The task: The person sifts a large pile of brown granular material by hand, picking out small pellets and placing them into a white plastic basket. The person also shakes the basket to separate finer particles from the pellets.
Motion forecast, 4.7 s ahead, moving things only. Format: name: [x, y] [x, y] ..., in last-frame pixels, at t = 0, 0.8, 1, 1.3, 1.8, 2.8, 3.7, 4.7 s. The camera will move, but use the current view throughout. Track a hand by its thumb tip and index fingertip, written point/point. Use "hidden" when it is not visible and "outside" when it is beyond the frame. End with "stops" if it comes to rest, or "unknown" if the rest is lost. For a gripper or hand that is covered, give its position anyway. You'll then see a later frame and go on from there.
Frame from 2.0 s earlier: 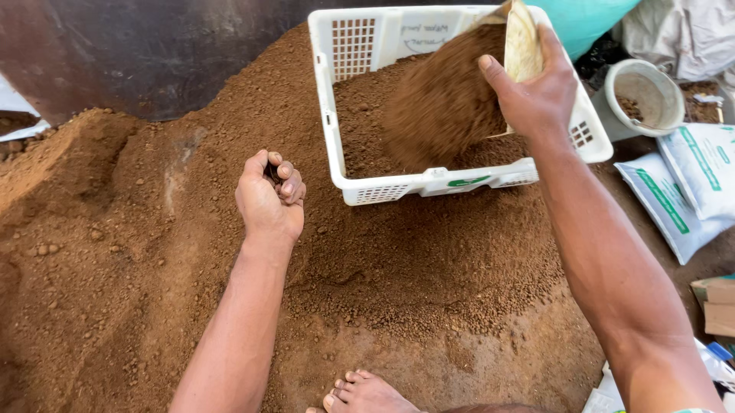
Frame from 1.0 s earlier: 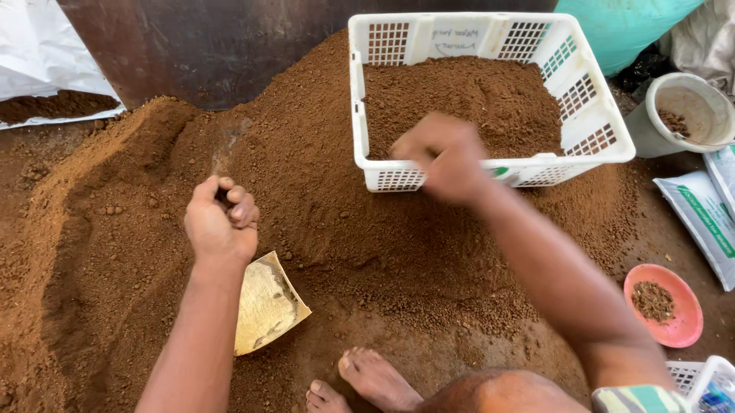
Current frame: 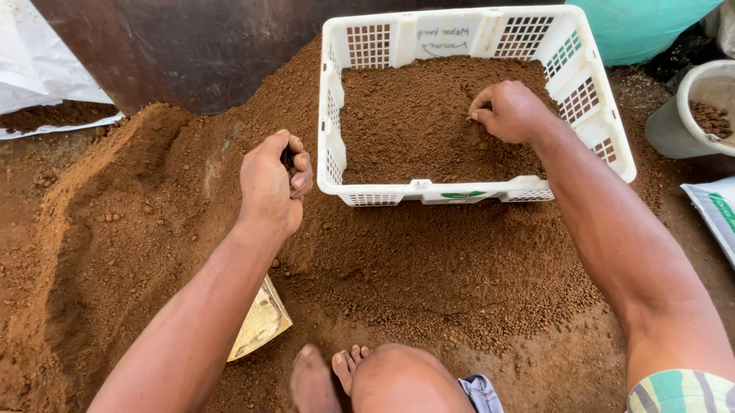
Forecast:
white plastic sifting basket: [465, 106] [465, 106] [465, 106] [465, 106] [465, 106] [527, 117] [476, 150] [510, 137]
left hand: [284, 135]/[294, 146] [616, 173]/[611, 194] [687, 248]/[680, 266] [712, 259]/[711, 276] outside/[726, 224] [412, 53]/[393, 60] [349, 124]/[350, 127] [341, 98]/[342, 102]
right hand: [475, 115]/[473, 119] outside/[733, 204] outside outside outside [644, 131]/[658, 147] [602, 175]/[598, 170] [648, 163]/[645, 140]

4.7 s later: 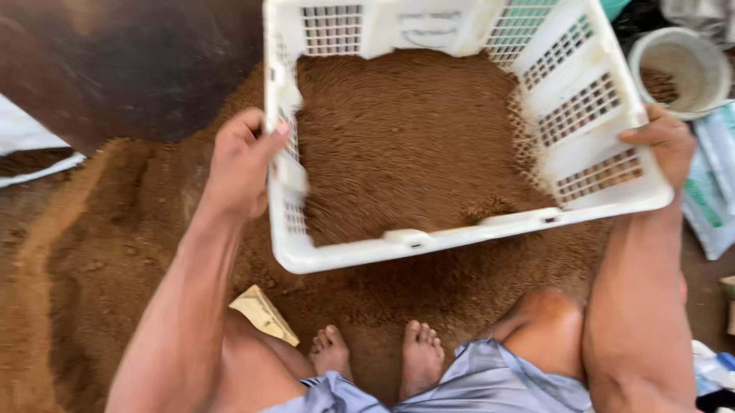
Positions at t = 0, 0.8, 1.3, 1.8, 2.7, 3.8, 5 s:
white plastic sifting basket: [442, 128] [368, 129] [445, 126] [370, 125] [392, 135] [354, 136] [432, 133]
left hand: [253, 122]/[256, 125] [205, 101]/[228, 107] [242, 118]/[246, 119] [203, 108]/[207, 108] [260, 124]/[253, 108] [253, 143]/[249, 137] [246, 108]/[257, 115]
right hand: [580, 133]/[576, 108] [597, 134]/[579, 110] [614, 108]/[596, 83] [571, 140]/[560, 127] [568, 144]/[562, 123] [597, 125]/[591, 107] [663, 129]/[642, 113]

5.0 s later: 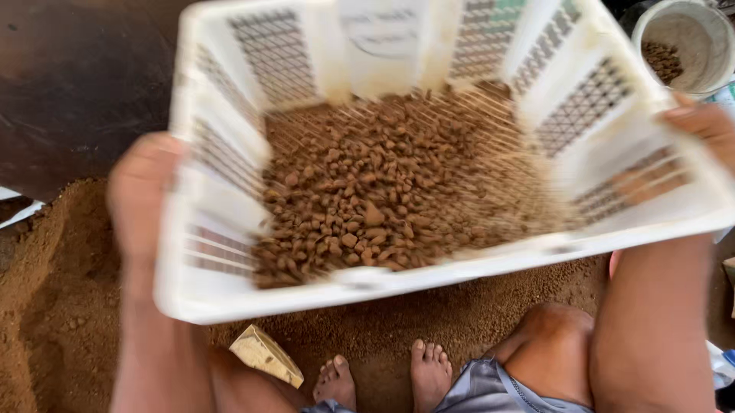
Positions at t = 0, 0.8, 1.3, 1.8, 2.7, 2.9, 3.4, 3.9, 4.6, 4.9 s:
white plastic sifting basket: [419, 155] [435, 158] [280, 242] [87, 344] outside outside outside stops
left hand: [197, 143]/[211, 150] [207, 193]/[189, 174] outside outside outside outside [352, 296]/[362, 298] [402, 270]/[411, 274] [409, 261]/[417, 266] [420, 253]/[427, 258]
right hand: [677, 125]/[652, 103] [616, 112]/[584, 106] [451, 132]/[424, 142] unknown

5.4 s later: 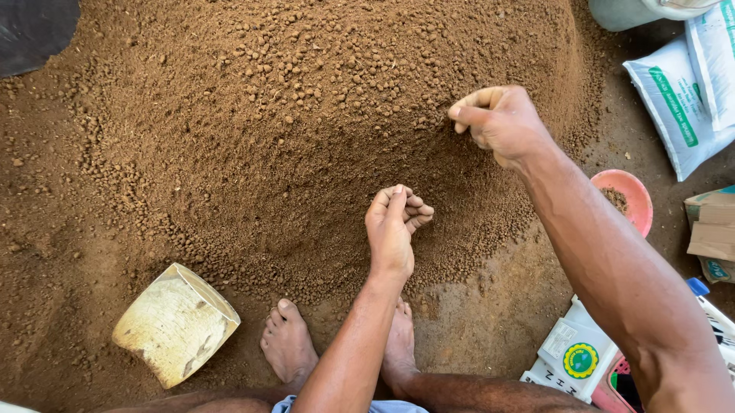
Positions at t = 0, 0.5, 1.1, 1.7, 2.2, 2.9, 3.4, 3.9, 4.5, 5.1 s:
left hand: [400, 187]/[411, 193] [394, 187]/[409, 193] [373, 188]/[415, 177] [343, 213]/[371, 210] [347, 197]/[377, 192] [366, 172]/[398, 170] [364, 171]/[395, 170] [361, 170]/[392, 169] [365, 167]/[399, 166] [359, 165]/[394, 168]
right hand: [451, 113]/[452, 115] [445, 119]/[447, 121] [416, 220]/[408, 220] [370, 189]/[376, 181] [392, 183]/[387, 188] [412, 172]/[406, 174] [422, 108]/[426, 109] [431, 79]/[429, 81] [418, 140]/[415, 142] [426, 58]/[421, 61]

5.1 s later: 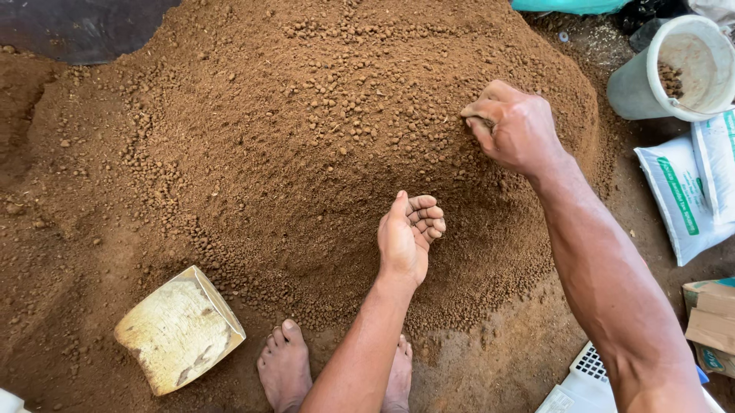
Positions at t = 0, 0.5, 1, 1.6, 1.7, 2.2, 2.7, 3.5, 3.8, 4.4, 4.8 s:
handful of small pellets: hidden hidden hidden hidden hidden [390, 209] [388, 209] [392, 203] [383, 202] [379, 203] [375, 203]
left hand: [398, 193]/[430, 201] [394, 192]/[426, 200] [391, 192]/[422, 199] [385, 185]/[415, 190] [383, 186]/[411, 191] [376, 185]/[405, 190] [374, 188]/[402, 191] [378, 181]/[411, 181] [367, 181]/[399, 181] [363, 181]/[395, 179] [358, 182]/[389, 181]
right hand: [474, 114]/[469, 115] [470, 117]/[468, 122] [457, 118]/[457, 119] [429, 179]/[431, 182] [431, 135]/[428, 139] [432, 111]/[430, 114] [438, 127]/[439, 128] [416, 201]/[415, 199] [407, 156]/[414, 154] [409, 175]/[407, 179] [403, 151]/[405, 148]

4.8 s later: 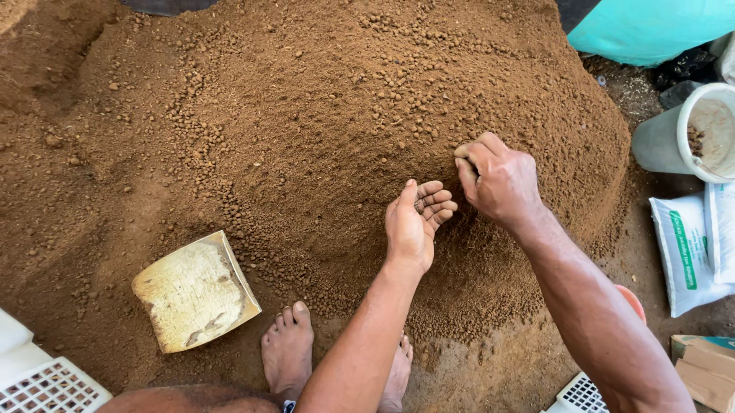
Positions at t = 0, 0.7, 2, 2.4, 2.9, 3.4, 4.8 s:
handful of small pellets: [420, 205] [420, 203] [389, 194] [373, 196] [360, 198] [354, 199] [340, 205]
left hand: [408, 182]/[437, 186] [409, 180]/[439, 185] [374, 170]/[405, 171] [358, 174]/[386, 175] [345, 176]/[374, 175] [338, 178]/[367, 178] [323, 186]/[352, 184]
right hand: [460, 160]/[462, 156] [468, 146]/[470, 143] [420, 158]/[412, 155] [403, 129]/[405, 130] [385, 135]/[381, 128] [384, 138]/[390, 132] [366, 168]/[366, 166]

